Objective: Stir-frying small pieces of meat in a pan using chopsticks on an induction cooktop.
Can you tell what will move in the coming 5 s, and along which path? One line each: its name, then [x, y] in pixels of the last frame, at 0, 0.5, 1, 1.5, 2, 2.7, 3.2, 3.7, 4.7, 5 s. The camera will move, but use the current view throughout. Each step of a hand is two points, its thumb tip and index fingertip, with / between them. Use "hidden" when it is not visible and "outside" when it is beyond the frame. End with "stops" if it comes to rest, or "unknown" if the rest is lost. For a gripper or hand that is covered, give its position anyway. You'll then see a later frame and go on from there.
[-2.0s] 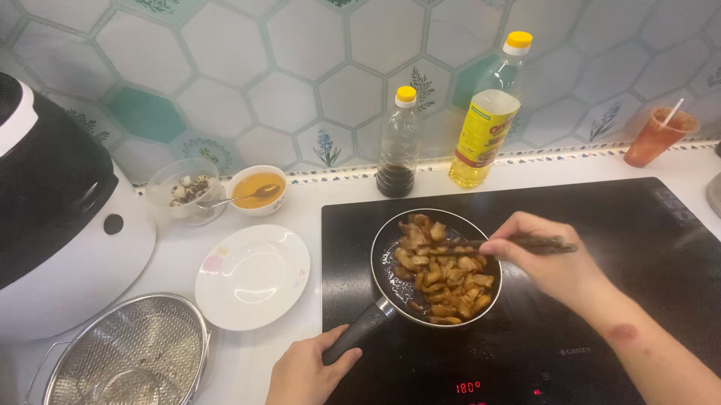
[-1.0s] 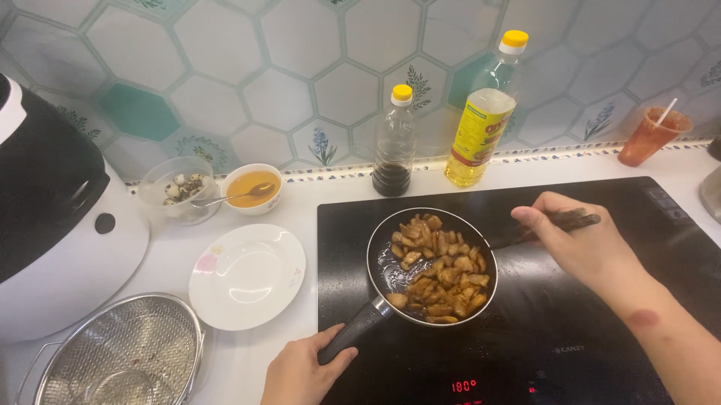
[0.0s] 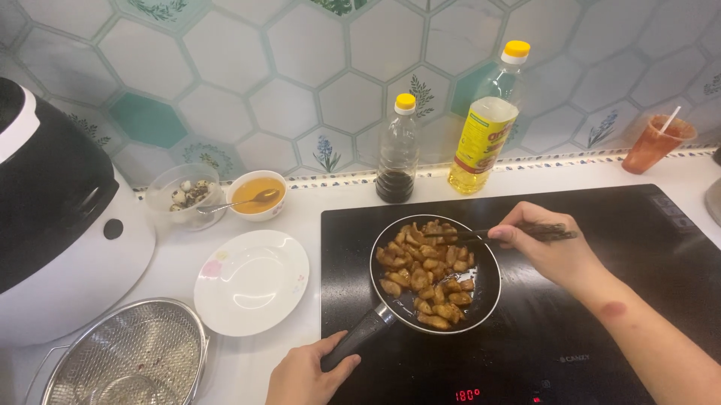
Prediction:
dark wooden chopsticks: [498, 234] [488, 278] [495, 237] [482, 248] [485, 250] [497, 254] [495, 253] [504, 233] [514, 241] [516, 265]
browned meat pieces: [429, 273] [430, 269] [433, 269] [433, 281] [440, 281] [435, 285] [432, 288] [435, 284] [437, 277] [430, 283]
right hand: [499, 233]/[500, 235] [486, 283]/[490, 278] [495, 231]/[495, 235] [480, 236]/[482, 242] [476, 243]/[477, 248] [490, 243]/[490, 249] [488, 240]/[488, 249] [500, 224]/[497, 228] [508, 228]/[515, 240] [513, 250]/[510, 260]

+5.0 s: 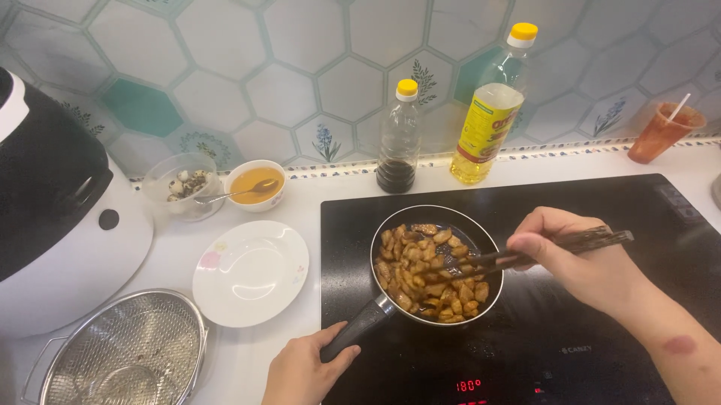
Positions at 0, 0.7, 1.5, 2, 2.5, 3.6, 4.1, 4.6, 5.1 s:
dark wooden chopsticks: [520, 255] [524, 252] [524, 217] [489, 271] [494, 222] [506, 236] [526, 240] [488, 249] [527, 231]
right hand: [518, 240]/[514, 250] [526, 244]/[525, 249] [523, 210]/[522, 214] [488, 253]/[487, 259] [489, 209]/[489, 216] [502, 226]/[498, 231] [528, 213]/[530, 223] [485, 225]/[483, 238] [526, 215]/[525, 223]

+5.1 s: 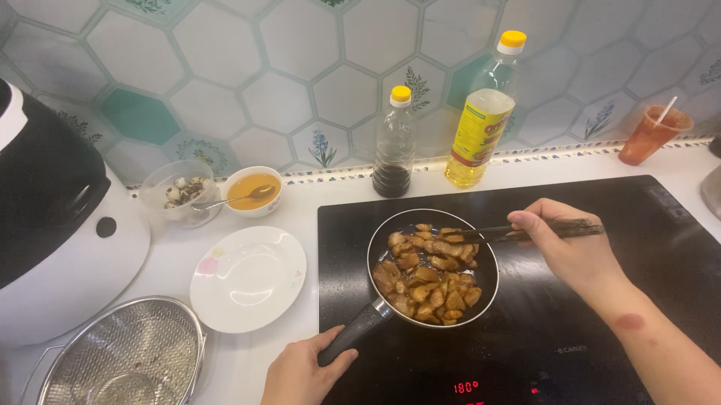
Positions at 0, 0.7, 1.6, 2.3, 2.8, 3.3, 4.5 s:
dark wooden chopsticks: [518, 233] [492, 284] [495, 223] [514, 232] [522, 259] [516, 222] [496, 240]
browned meat pieces: [428, 276] [427, 279] [443, 268] [440, 272] [426, 280] [436, 264] [429, 284]
right hand: [517, 217]/[516, 226] [494, 286]/[495, 282] [492, 219]/[495, 221] [513, 226]/[510, 227] [513, 247]/[512, 252] [509, 216]/[509, 218] [492, 223]/[488, 233]

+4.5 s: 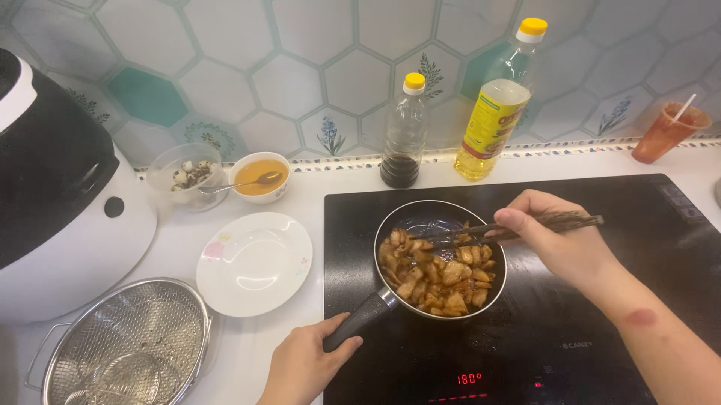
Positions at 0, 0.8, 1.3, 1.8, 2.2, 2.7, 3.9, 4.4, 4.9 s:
dark wooden chopsticks: [507, 231] [513, 247] [519, 224] [539, 225] [516, 239] [531, 233] [464, 243] [500, 239] [503, 241]
browned meat pieces: [437, 273] [434, 262] [441, 257] [435, 270] [434, 256] [434, 269] [441, 273] stops
right hand: [504, 214]/[499, 224] [511, 225]/[518, 245] [518, 222]/[516, 225] [539, 203]/[534, 215] [514, 241]/[512, 244] [530, 214]/[525, 227] [459, 230]/[457, 236] [501, 217]/[502, 231] [504, 220]/[502, 235]

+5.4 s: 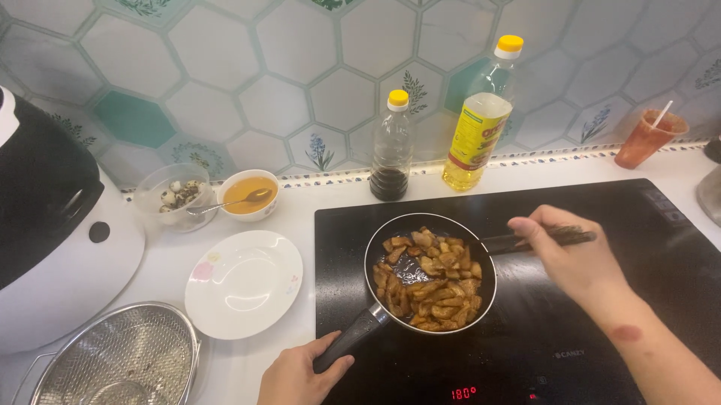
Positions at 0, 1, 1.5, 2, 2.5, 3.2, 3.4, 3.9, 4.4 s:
dark wooden chopsticks: [518, 241] [526, 261] [517, 241] [508, 274] [511, 223] [504, 226] [499, 231] [494, 245] [526, 258]
browned meat pieces: [433, 280] [417, 274] [423, 266] [422, 267] [430, 267] [434, 278] [431, 279] [431, 278] [424, 284]
right hand: [520, 222]/[523, 236] [529, 238]/[522, 252] [515, 244]/[518, 239] [509, 273]/[511, 269] [504, 216]/[502, 220] [489, 216]/[485, 223] [492, 217]/[495, 225] [484, 240]/[481, 245] [520, 238]/[517, 253]

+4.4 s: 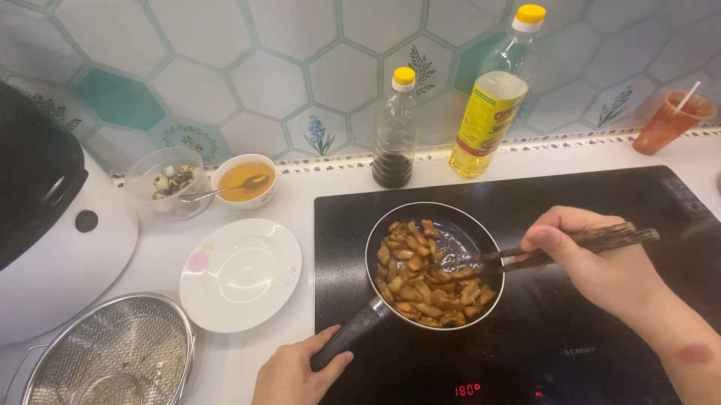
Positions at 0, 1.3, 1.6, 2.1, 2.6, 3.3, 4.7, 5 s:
dark wooden chopsticks: [539, 252] [523, 221] [517, 241] [476, 275] [511, 218] [469, 270] [519, 251] [497, 261]
browned meat pieces: [428, 278] [437, 262] [432, 278] [430, 278] [434, 273] [435, 278] [428, 277] [428, 265]
right hand: [534, 231]/[529, 247] [519, 217]/[513, 220] [509, 221]/[506, 237] [467, 278]/[468, 273] [525, 192]/[512, 214] [470, 267]/[471, 266] [514, 247]/[513, 252] [489, 272]/[492, 269]

